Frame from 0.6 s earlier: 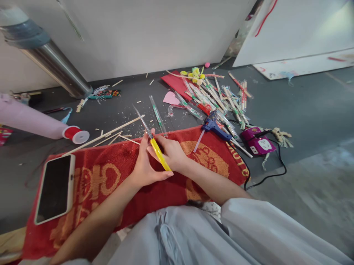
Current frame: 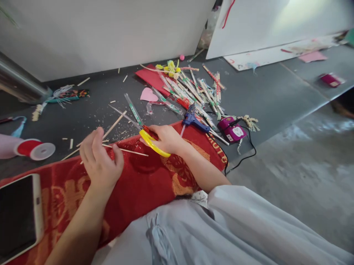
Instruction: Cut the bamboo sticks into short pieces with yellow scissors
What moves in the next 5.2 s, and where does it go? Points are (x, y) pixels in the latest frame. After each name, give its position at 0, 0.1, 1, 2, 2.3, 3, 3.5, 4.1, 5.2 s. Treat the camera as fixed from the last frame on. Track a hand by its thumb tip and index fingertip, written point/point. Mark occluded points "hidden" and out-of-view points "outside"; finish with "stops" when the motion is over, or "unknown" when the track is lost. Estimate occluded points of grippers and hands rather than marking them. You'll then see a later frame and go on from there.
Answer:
yellow-handled scissors: (142, 131) (142, 132) (148, 135) (148, 134) (149, 134) (148, 134) (148, 134) (148, 134) (137, 137)
long bamboo stick: (104, 138) (104, 138) (114, 145) (117, 145) (117, 144) (117, 145) (118, 144) (117, 145) (64, 147)
left hand: (117, 147)/(102, 128) (115, 147)/(103, 128) (115, 145)/(118, 136) (118, 145)/(122, 136) (119, 145)/(122, 137) (119, 144)/(121, 137) (119, 145)/(121, 137) (120, 145)/(119, 136) (158, 173)/(130, 139)
right hand: (139, 140)/(149, 138) (139, 141)/(149, 138) (146, 144)/(153, 139) (144, 141)/(152, 133) (144, 142)/(153, 134) (143, 141)/(153, 132) (143, 140)/(155, 133) (143, 139)/(153, 132) (125, 143)/(137, 151)

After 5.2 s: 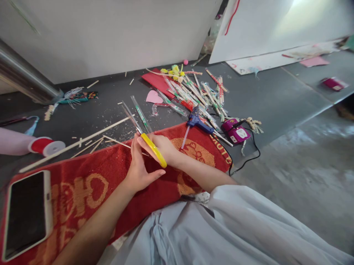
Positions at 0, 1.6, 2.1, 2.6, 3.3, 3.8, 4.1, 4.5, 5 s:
yellow-handled scissors: (144, 136) (137, 141) (137, 140) (138, 140) (146, 126) (155, 122) (156, 124) (157, 125) (161, 116)
long bamboo stick: (77, 144) (77, 136) (77, 137) (77, 136) (117, 131) (124, 133) (126, 138) (127, 137) (128, 128)
left hand: (164, 172)/(138, 137) (161, 171)/(142, 138) (160, 171)/(142, 139) (161, 171)/(138, 136) (143, 155)/(145, 143) (132, 146)/(127, 131) (130, 144)/(129, 134) (128, 144)/(128, 134) (127, 147)/(127, 134)
right hand: (133, 141)/(144, 149) (129, 157)/(137, 155) (129, 158)/(138, 156) (129, 157)/(137, 155) (147, 139)/(150, 126) (157, 133)/(157, 119) (158, 135)/(154, 120) (158, 135)/(155, 121) (161, 128)/(161, 112)

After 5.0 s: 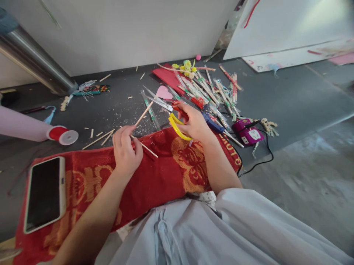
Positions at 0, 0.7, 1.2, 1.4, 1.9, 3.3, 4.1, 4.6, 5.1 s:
yellow-handled scissors: (171, 111) (173, 109) (172, 109) (170, 110) (170, 113) (163, 125) (162, 126) stops
long bamboo stick: (138, 121) (138, 120) (138, 121) (137, 121) (135, 118) (137, 133) stops
left hand: (136, 140)/(137, 127) (135, 143)/(141, 141) (135, 142)/(140, 139) (136, 141)/(140, 137) (135, 137)/(124, 119) (135, 139)/(139, 132) (135, 137)/(139, 132) (136, 139)/(140, 146) (136, 137)/(141, 135)
right hand: (171, 123)/(171, 107) (171, 122)/(173, 106) (170, 122)/(172, 107) (169, 122)/(172, 107) (167, 126)/(167, 109) (162, 136)/(162, 125) (160, 137)/(161, 124) (160, 135)/(162, 125) (159, 137)/(163, 126)

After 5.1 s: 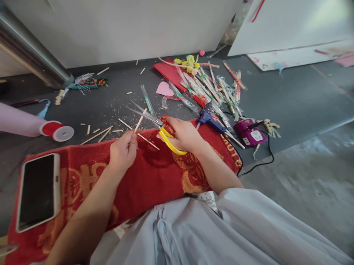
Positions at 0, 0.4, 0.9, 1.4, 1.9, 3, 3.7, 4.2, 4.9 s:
yellow-handled scissors: (161, 127) (161, 126) (162, 126) (161, 127) (161, 126) (163, 127) (173, 119) (175, 118) (168, 126)
long bamboo stick: (134, 132) (134, 133) (134, 134) (134, 133) (134, 134) (135, 135) (143, 127) (144, 126) (138, 136)
left hand: (134, 135)/(140, 133) (134, 135)/(139, 134) (135, 135)/(139, 137) (135, 135)/(141, 135) (135, 136)/(141, 135) (137, 136)/(137, 146) (131, 132)/(142, 134) (133, 131)/(142, 137) (140, 137)/(143, 145)
right hand: (158, 136)/(162, 125) (156, 135)/(161, 124) (157, 135)/(161, 123) (157, 136)/(162, 124) (156, 134)/(162, 122) (157, 135)/(163, 125) (167, 124)/(179, 128) (168, 122)/(183, 127) (162, 135)/(166, 124)

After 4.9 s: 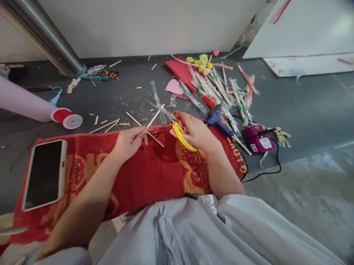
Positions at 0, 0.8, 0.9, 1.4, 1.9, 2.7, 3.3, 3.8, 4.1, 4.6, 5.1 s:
yellow-handled scissors: (175, 123) (174, 124) (174, 123) (171, 123) (172, 124) (171, 126) (171, 124) (170, 125) (171, 126) (169, 127) (168, 125)
left hand: (146, 132)/(149, 140) (145, 133)/(143, 144) (145, 133)/(143, 143) (145, 130)/(147, 129) (143, 134)/(147, 138) (144, 132)/(143, 139) (143, 133)/(143, 144) (142, 132)/(147, 131) (144, 134)/(147, 135) (144, 133)/(146, 139) (144, 132)/(145, 139)
right hand: (168, 132)/(173, 121) (168, 130)/(173, 122) (168, 130)/(173, 122) (165, 131)/(170, 120) (164, 134)/(171, 121) (164, 133)/(171, 122) (163, 136)/(169, 121) (161, 135)/(168, 120) (163, 134)/(170, 124) (163, 134)/(168, 126) (159, 137)/(168, 121)

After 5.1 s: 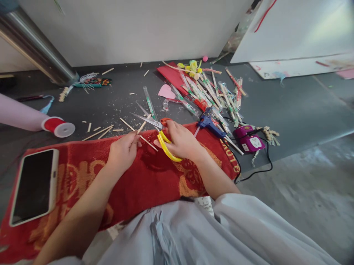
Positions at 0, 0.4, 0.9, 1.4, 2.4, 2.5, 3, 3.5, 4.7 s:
left hand: (137, 137)/(139, 145) (137, 138)/(139, 144) (136, 138)/(139, 145) (137, 138)/(137, 147) (134, 135)/(141, 137) (134, 136)/(139, 135) (135, 138)/(139, 139) (135, 138)/(138, 135) (136, 137)/(140, 138)
right hand: (152, 142)/(161, 126) (152, 142)/(160, 126) (153, 145)/(162, 138) (153, 141)/(161, 134) (152, 156)/(158, 128) (152, 154)/(158, 129) (152, 150)/(159, 129) (151, 149)/(161, 135) (152, 140)/(158, 127)

